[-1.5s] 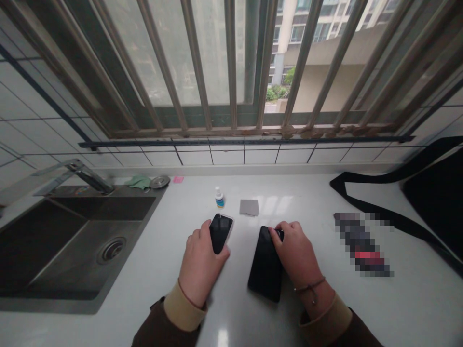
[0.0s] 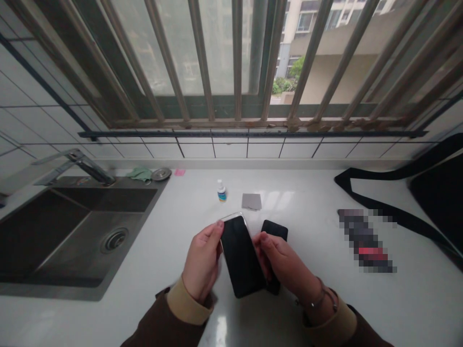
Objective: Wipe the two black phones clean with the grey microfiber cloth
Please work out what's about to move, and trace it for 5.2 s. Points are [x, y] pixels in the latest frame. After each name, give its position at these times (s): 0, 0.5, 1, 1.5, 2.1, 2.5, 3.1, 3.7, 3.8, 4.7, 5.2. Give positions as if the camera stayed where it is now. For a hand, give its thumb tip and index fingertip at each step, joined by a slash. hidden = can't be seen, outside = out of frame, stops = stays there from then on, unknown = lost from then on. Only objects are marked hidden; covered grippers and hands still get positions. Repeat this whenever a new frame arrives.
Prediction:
black phone with clear case: [242, 255] [237, 233] [239, 230] [236, 223] [211, 242] [213, 246] stops
larger black phone: [271, 253] [271, 253] [271, 253] [271, 253] [267, 255] [261, 252] stops
left hand: [225, 222]/[233, 226] [217, 218]/[225, 219] [221, 219]/[227, 222] [217, 219]/[222, 216] [224, 232]/[207, 212] [223, 235]/[206, 225] [227, 235]/[207, 229] [224, 194]/[206, 182] [218, 194]/[206, 187] [220, 209]/[215, 218] [219, 207]/[216, 214]
right hand: [259, 233]/[254, 256] [262, 229]/[263, 255] [265, 225]/[263, 250] [250, 243]/[254, 259] [258, 247]/[273, 228] [253, 249]/[258, 228] [259, 232]/[266, 227] [267, 206]/[266, 207] [262, 199]/[260, 198] [257, 195]/[258, 197] [256, 196]/[256, 193]

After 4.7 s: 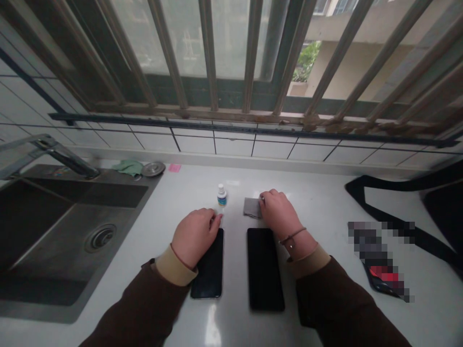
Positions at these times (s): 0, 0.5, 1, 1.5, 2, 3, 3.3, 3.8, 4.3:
small white spray bottle with blue label: [222, 196] [222, 196] [222, 200] [213, 220] [206, 205] [213, 208] [214, 210] [212, 213] [221, 200]
small clear bottle cap: [221, 187] [221, 187] [222, 192] [217, 209] [266, 189] [248, 182] [218, 201] [213, 207] [224, 194]
left hand: [220, 217]/[214, 225] [219, 214]/[215, 221] [219, 211]/[219, 198] [221, 217]/[221, 221] [210, 205]/[213, 202] [222, 209]/[222, 204] [224, 212]/[224, 206] [218, 212]/[218, 208] [230, 203]/[228, 197]
right hand: [261, 201]/[262, 203] [260, 202]/[260, 198] [220, 195]/[220, 188] [211, 212]/[215, 210] [268, 186]/[270, 183] [249, 188]/[247, 179] [218, 205]/[218, 201] [213, 211]/[211, 207] [253, 227]/[265, 217]

